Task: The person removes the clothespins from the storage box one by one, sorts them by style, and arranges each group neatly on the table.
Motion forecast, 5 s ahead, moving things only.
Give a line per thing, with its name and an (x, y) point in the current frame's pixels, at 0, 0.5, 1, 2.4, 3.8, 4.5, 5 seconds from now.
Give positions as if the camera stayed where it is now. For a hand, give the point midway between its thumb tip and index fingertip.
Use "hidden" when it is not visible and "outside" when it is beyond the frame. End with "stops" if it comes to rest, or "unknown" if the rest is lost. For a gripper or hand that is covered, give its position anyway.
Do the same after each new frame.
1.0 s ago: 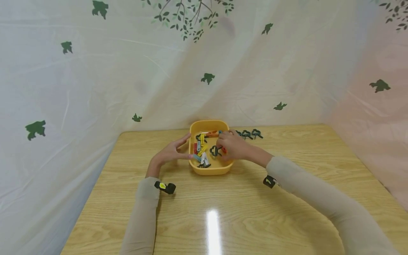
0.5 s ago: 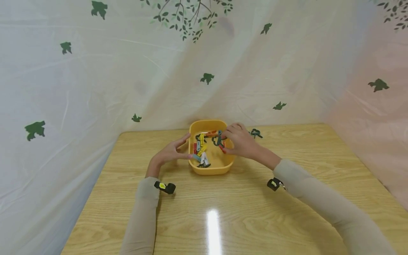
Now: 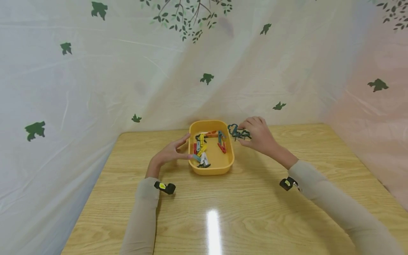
dark green plastic clip: (234, 130) (258, 123) (268, 127) (267, 132) stops
right hand: (240, 134) (264, 129) (272, 132) (270, 135) (260, 133) (222, 130) (208, 136)

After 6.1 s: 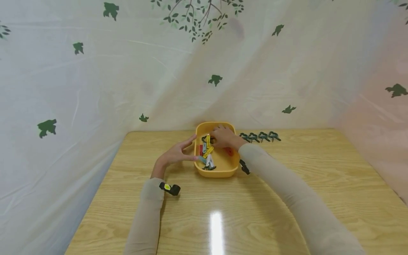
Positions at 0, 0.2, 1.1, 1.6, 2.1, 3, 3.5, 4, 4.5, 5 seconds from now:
dark green plastic clip: (206, 140) (206, 139) (209, 138) (210, 136) (216, 133) (224, 129) (236, 129) (253, 128) (278, 127) (289, 130)
right hand: (212, 141) (211, 142) (216, 142) (216, 139) (222, 135) (231, 132) (244, 133) (261, 133) (284, 133) (294, 135)

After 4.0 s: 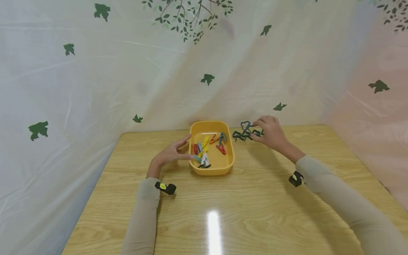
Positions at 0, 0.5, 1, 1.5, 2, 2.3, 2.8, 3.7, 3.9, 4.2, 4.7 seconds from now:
dark green plastic clip: (245, 126) (269, 125) (280, 126) (279, 129) (277, 130) stops
right hand: (253, 131) (276, 130) (285, 132) (283, 133) (282, 133) (282, 134) (281, 136) (279, 136) (279, 134) (275, 131) (247, 128)

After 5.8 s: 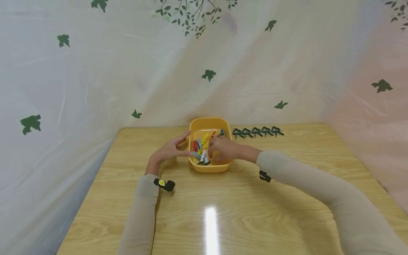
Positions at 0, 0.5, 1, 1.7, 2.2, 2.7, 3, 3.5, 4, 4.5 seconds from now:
dark green plastic clip: (203, 163) (204, 163) (206, 161) (214, 153) (218, 147) (232, 136) (243, 129) (267, 122) (283, 123) (288, 126)
white clothespin: (205, 157) (205, 157) (208, 153) (210, 150) (213, 149) stops
right hand: (212, 160) (211, 163) (215, 156) (223, 150) (228, 144) (242, 133) (255, 129) (278, 123) (293, 125) (297, 129)

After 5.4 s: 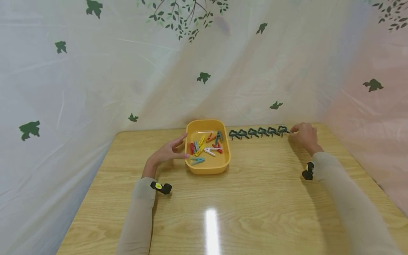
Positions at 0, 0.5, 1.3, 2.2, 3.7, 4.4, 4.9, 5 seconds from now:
right hand: (291, 133) (290, 135) (287, 132) (232, 130) (214, 154) (214, 153) stops

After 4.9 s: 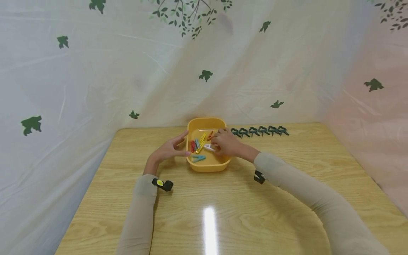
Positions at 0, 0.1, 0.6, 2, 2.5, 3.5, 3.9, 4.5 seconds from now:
white clothespin: (209, 147) (210, 145) (221, 135) (239, 144) (238, 145) (236, 144) (236, 144) hidden
right hand: (214, 149) (215, 148) (226, 138) (243, 145) (240, 148) (236, 145) (234, 137) (219, 136)

